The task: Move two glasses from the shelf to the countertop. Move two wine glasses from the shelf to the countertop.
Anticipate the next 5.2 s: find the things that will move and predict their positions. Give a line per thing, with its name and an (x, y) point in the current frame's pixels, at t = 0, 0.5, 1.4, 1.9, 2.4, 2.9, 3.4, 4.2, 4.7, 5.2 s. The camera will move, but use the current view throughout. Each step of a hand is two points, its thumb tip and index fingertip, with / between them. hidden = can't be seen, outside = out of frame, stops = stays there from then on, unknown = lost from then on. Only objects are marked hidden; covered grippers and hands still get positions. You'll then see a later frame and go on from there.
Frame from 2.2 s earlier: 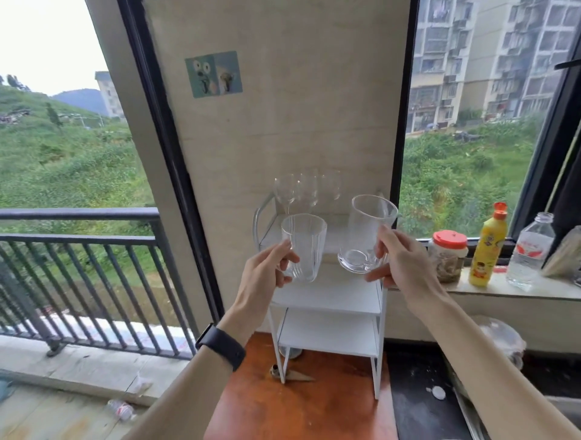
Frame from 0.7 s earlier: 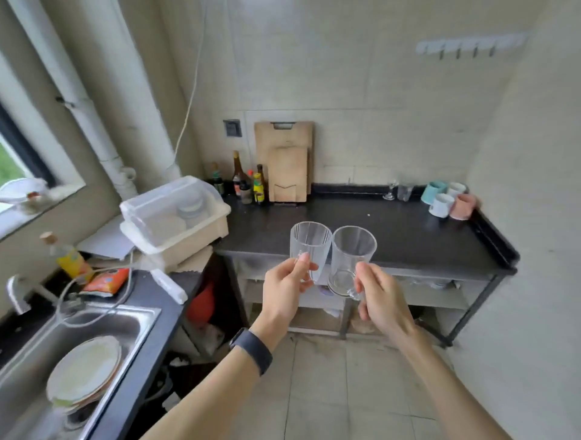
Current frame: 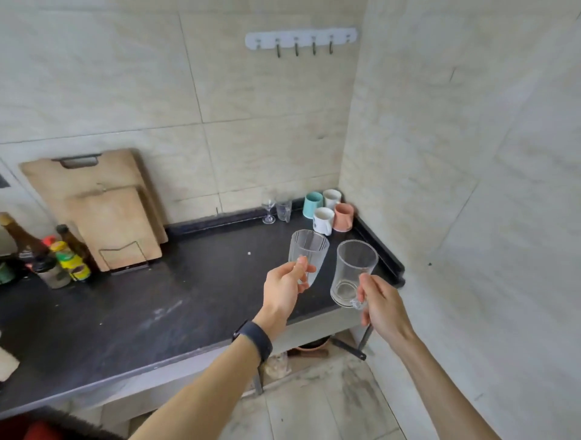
ribbed glass mug: (307, 256) (333, 248) (340, 236) stops
smooth clear glass mug: (352, 273) (367, 253) (359, 236) (357, 234) stops
left hand: (303, 258)/(315, 274) (335, 244)/(344, 251) (345, 237)/(352, 236) (348, 236)/(354, 238) (348, 237)/(355, 239) (332, 241)/(328, 241) (238, 218)/(227, 213) unknown
right hand: (364, 276)/(365, 301) (375, 251)/(378, 259) (365, 236)/(363, 239) (361, 234)/(359, 237) (360, 230)/(356, 234) (361, 226)/(361, 224) (267, 203)/(259, 203) unknown

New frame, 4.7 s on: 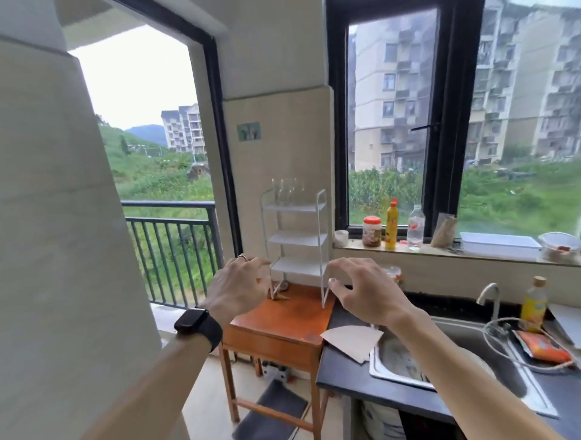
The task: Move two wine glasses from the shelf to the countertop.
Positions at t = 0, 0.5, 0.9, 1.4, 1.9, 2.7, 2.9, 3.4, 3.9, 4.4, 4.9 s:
small wine glass: (290, 192) (290, 192) (290, 192) (290, 192) (288, 193) (289, 184) (310, 195) (467, 319) outside hidden hidden
small wine glass: (300, 191) (300, 191) (300, 191) (300, 191) (300, 188) (304, 186) (323, 200) (501, 366) hidden hidden hidden
left hand: (269, 274)/(271, 258) (262, 213)/(262, 204) (271, 204)/(270, 198) (287, 195)/(284, 192) (289, 194)/(287, 192) (293, 187)/(294, 183) (313, 199)/(316, 194) (466, 336)/(477, 326) outside unknown
right hand: (331, 278)/(327, 262) (301, 218)/(300, 210) (295, 206)/(297, 200) (301, 195)/(306, 191) (294, 193)/(300, 190) (298, 187)/(306, 182) (316, 201)/(326, 196) (480, 354)/(509, 358) unknown

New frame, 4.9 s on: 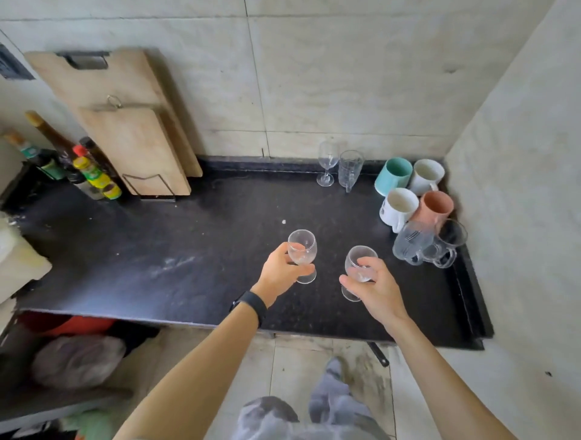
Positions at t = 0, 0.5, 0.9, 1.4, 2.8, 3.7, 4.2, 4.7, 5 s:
small wine glass: (302, 254) (283, 208) (273, 170) (278, 166) (283, 163) stops
small wine glass: (360, 270) (322, 222) (304, 176) (301, 166) stops
left hand: (312, 268)/(303, 251) (291, 214)/(284, 203) (279, 174)/(273, 164) (280, 170)/(278, 161) (175, 184)/(171, 180) unknown
right hand: (341, 276)/(356, 260) (309, 225)/(322, 215) (292, 179)/(305, 172) (289, 168)/(301, 160) (225, 160)/(223, 169) unknown

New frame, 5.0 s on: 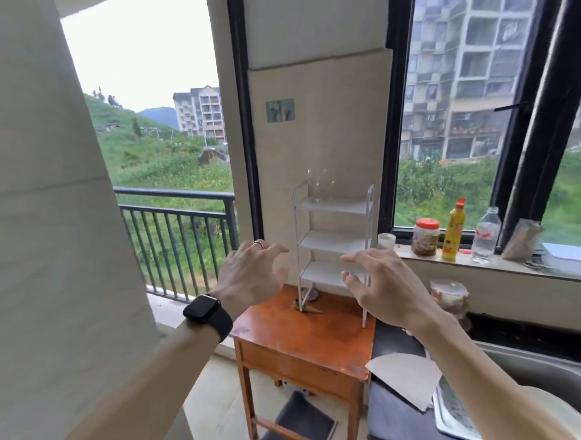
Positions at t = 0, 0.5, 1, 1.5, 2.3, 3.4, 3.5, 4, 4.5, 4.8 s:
small wine glass: (314, 185) (314, 185) (314, 185) (313, 183) (319, 214) hidden hidden hidden hidden hidden
small wine glass: (330, 183) (330, 183) (330, 183) (328, 181) (346, 221) hidden hidden hidden hidden hidden
left hand: (287, 264)/(287, 245) (299, 209)/(301, 202) (318, 190)/(312, 184) (318, 189)/(317, 185) (325, 221)/(324, 214) unknown
right hand: (345, 272)/(341, 257) (324, 208)/(327, 200) (326, 181)/(334, 175) (320, 183)/(329, 181) (331, 222)/(342, 213) unknown

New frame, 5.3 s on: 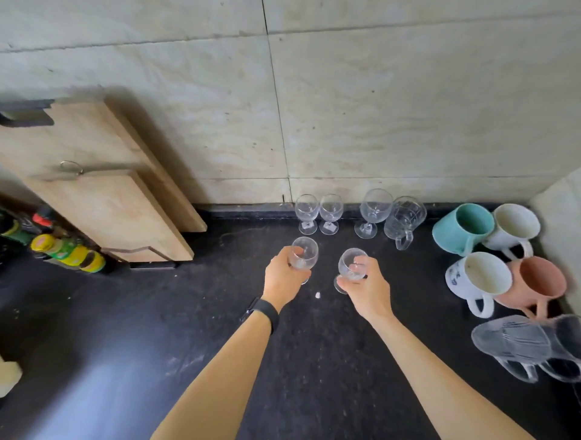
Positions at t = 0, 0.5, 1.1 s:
small wine glass: (303, 259) (307, 235) (307, 233)
small wine glass: (351, 269) (337, 237) (334, 234)
left hand: (308, 270)/(303, 253) (315, 245)/(309, 229) (314, 243)/(309, 226)
right hand: (337, 279)/(353, 262) (325, 246)/(337, 232) (322, 241)/(335, 228)

